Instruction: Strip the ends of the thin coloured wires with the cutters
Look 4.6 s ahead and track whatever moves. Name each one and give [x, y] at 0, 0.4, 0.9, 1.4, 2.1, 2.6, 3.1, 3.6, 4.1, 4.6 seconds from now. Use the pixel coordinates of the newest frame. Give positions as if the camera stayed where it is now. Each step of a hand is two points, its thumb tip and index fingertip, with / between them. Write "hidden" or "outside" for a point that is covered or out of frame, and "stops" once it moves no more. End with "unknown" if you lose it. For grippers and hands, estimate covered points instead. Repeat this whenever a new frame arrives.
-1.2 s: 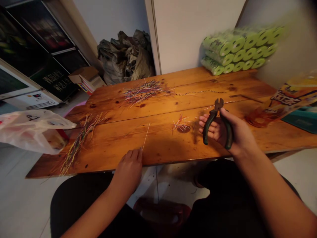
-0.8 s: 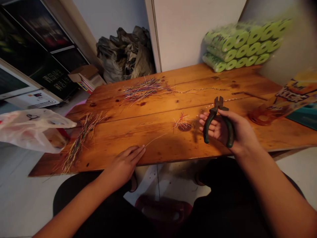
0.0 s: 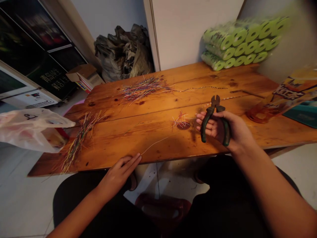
green-handled wire cutters: [215, 116] [215, 117] [217, 117] [195, 127] [187, 132] [187, 133] [185, 132] [186, 134] [189, 132] [190, 127]
thin pale yellow wire: [154, 143] [156, 153] [143, 134] [150, 120] [150, 125] [150, 126] [149, 127] [151, 123] [151, 119] [153, 121]
left hand: [128, 168]/[141, 157] [130, 170]/[141, 164] [130, 153]/[130, 146] [163, 114]/[161, 113] [170, 118]/[169, 116] [172, 119]/[172, 118] [172, 119]/[172, 118] [172, 118]/[173, 117] [167, 116]/[168, 116] [166, 116]/[166, 117]
right hand: [213, 116]/[204, 111] [212, 118]/[202, 113] [214, 116]/[204, 112] [193, 118]/[183, 127] [182, 129]/[184, 142] [181, 130]/[183, 142] [179, 129]/[183, 142] [182, 125]/[182, 140] [185, 122]/[181, 137] [187, 120]/[186, 134]

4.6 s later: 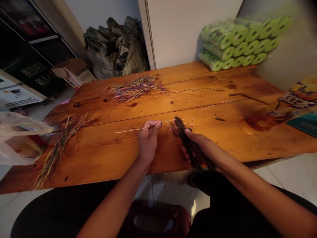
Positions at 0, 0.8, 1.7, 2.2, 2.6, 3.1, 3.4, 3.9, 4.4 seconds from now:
green-handled wire cutters: [187, 138] [181, 143] [181, 142] [181, 143] [181, 143] [181, 138] [183, 136] [188, 132] [186, 135]
thin pale yellow wire: [144, 128] [143, 131] [142, 131] [142, 131] [142, 131] [159, 130] [163, 128] [156, 119] [152, 120]
left hand: [159, 123]/[160, 123] [162, 124]/[163, 125] [161, 123]/[162, 124] [162, 124]/[162, 125] [161, 123]/[162, 124] [212, 173]/[182, 133] [203, 166]/[183, 130] [166, 115]/[169, 112] [162, 115]/[164, 114]
right hand: [183, 130]/[182, 145] [177, 134]/[177, 150] [181, 132]/[172, 146] [179, 130]/[174, 149] [178, 132]/[176, 147] [180, 130]/[179, 145] [182, 126]/[180, 143] [185, 125]/[185, 140] [183, 127]/[180, 140]

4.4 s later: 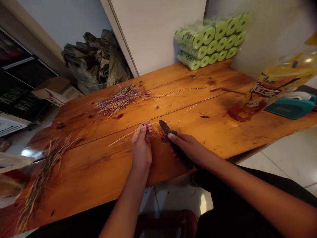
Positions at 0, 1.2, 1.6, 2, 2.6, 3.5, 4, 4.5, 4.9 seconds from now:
green-handled wire cutters: [173, 140] [168, 142] [172, 141] [177, 137] [180, 136] [174, 137] [172, 133] [171, 132] [169, 135]
thin pale yellow wire: [135, 131] [148, 130] [148, 134] [153, 137] [158, 132] [146, 125] [145, 116] [146, 119] [132, 121]
left hand: [145, 124]/[147, 122] [154, 125]/[156, 117] [156, 126]/[160, 121] [159, 128]/[164, 124] [160, 129]/[164, 128] [179, 143]/[172, 129] [198, 160]/[179, 132] [141, 120]/[139, 115] [132, 121]/[132, 119]
right hand: [167, 133]/[168, 145] [164, 134]/[165, 149] [166, 136]/[171, 148] [169, 138]/[175, 145] [173, 137]/[180, 145] [168, 132]/[173, 145] [167, 127]/[169, 141] [164, 125]/[168, 140] [162, 130]/[164, 141]

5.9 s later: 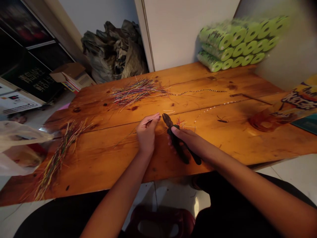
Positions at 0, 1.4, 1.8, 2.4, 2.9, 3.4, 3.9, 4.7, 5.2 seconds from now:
green-handled wire cutters: [176, 134] [177, 126] [180, 128] [181, 127] [182, 127] [178, 131] stops
thin pale yellow wire: [155, 118] [164, 113] [168, 113] [162, 116] [160, 116] [162, 116] stops
left hand: [158, 116]/[158, 114] [196, 152]/[183, 125] unknown
right hand: [171, 126]/[170, 141] [173, 122]/[176, 135] [175, 121]/[177, 135] [176, 120]/[178, 135] [176, 121]/[178, 135] [172, 129]/[176, 140] [172, 130]/[177, 141] [172, 130]/[177, 139] [171, 127]/[178, 140]

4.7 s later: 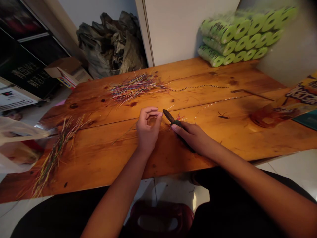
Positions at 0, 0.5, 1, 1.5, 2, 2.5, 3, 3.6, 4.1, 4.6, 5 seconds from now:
green-handled wire cutters: [178, 127] [178, 126] [181, 115] [177, 111] [180, 118] [178, 127] [179, 125] [185, 123] [214, 101] [209, 101] [206, 102]
thin pale yellow wire: [163, 112] [163, 112] [174, 96] [170, 92] hidden hidden hidden hidden hidden hidden [175, 108]
left hand: [162, 114]/[157, 110] [158, 112]/[154, 109] [203, 151]/[188, 118] [196, 145]/[180, 113] [161, 113]/[166, 108] [165, 114]/[165, 118] [166, 116]/[165, 115] [158, 114]/[159, 116] [163, 115]/[165, 120] [175, 120]/[174, 121] [167, 111]/[168, 113]
right hand: [172, 126]/[178, 136] [172, 123]/[179, 136] [178, 108]/[177, 124] [173, 107]/[174, 123] [175, 115]/[178, 128] [172, 125]/[176, 135] [173, 125]/[177, 134] [181, 115]/[180, 132] [217, 89]/[204, 103] [210, 85]/[199, 103] [190, 105]/[193, 106]

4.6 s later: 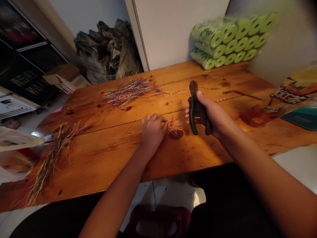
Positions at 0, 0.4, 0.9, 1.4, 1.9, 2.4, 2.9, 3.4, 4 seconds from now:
green-handled wire cutters: [197, 104] [194, 105] [183, 107] [184, 107] [179, 107] [188, 105] [189, 103] [180, 116] [175, 122]
thin pale yellow wire: hidden [166, 111] [166, 111] [166, 114] [168, 118] [170, 114] [169, 116] [154, 107] [156, 108]
left hand: [169, 122]/[167, 123] [159, 115]/[160, 116] [159, 115]/[160, 117] [159, 116]/[160, 116] [164, 119]/[166, 126] [165, 121]/[170, 119] [164, 118]/[165, 124] [147, 112]/[151, 115] [150, 113]/[153, 116]
right hand: [197, 88]/[189, 106] [180, 108]/[183, 108] [170, 115]/[173, 111] [172, 116]/[177, 111] [173, 115]/[175, 112] [174, 112]/[179, 108] [175, 110]/[180, 106] [171, 111]/[175, 124] [165, 121]/[171, 132]

